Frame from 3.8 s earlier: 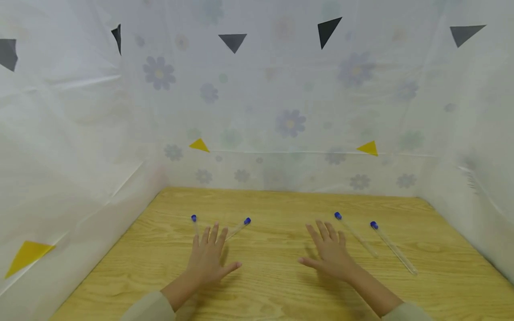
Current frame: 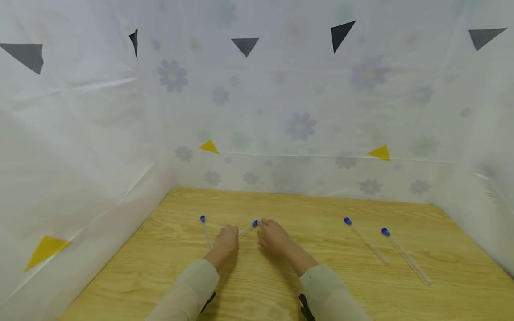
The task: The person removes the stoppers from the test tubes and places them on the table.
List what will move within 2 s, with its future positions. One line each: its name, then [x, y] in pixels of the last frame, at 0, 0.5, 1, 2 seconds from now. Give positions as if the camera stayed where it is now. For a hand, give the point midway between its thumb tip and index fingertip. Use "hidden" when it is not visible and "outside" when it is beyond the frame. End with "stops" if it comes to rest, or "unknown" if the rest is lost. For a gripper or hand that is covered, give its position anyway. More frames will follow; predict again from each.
clear glass test tube: [243, 234] [244, 234] [248, 236] [260, 238]
left hand: [235, 240] [237, 240] [242, 241] [251, 238]
right hand: [261, 232] [259, 236] [263, 237] [279, 239]

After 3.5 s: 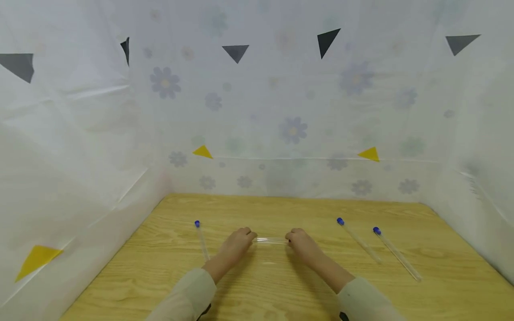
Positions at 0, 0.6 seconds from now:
right hand: [290, 243] [300, 249]

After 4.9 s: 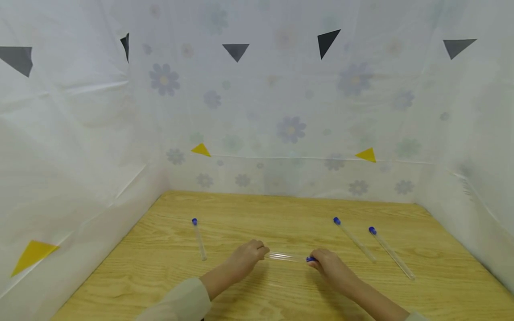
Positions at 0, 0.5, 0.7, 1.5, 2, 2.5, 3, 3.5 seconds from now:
clear glass test tube: [286, 257] [286, 258] [286, 257] [285, 257] [285, 255] [283, 249] [280, 243] [276, 237]
blue stopper: [311, 259] [311, 260] [312, 259] [311, 259] [313, 257] [311, 251] [308, 245] [306, 239]
left hand: [267, 256] [267, 257] [267, 257] [267, 257] [269, 254] [268, 249] [266, 242] [263, 237]
right hand: [310, 264] [312, 266] [311, 264] [312, 261] [315, 261] [313, 255] [311, 249] [308, 242]

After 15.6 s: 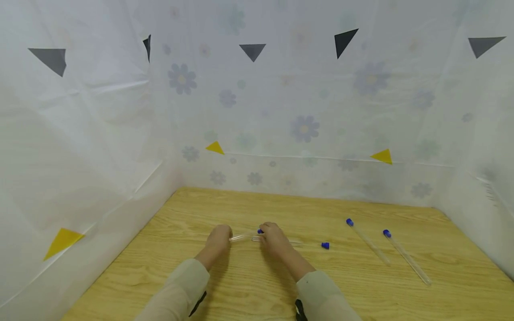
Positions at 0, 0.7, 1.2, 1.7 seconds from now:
clear glass test tube: [240, 237] [245, 239] [249, 236] [254, 240]
blue stopper: [260, 232] [266, 235] [270, 235] [274, 240]
left hand: [231, 242] [235, 241] [240, 239] [244, 241]
right hand: [262, 234] [267, 235] [272, 236] [277, 243]

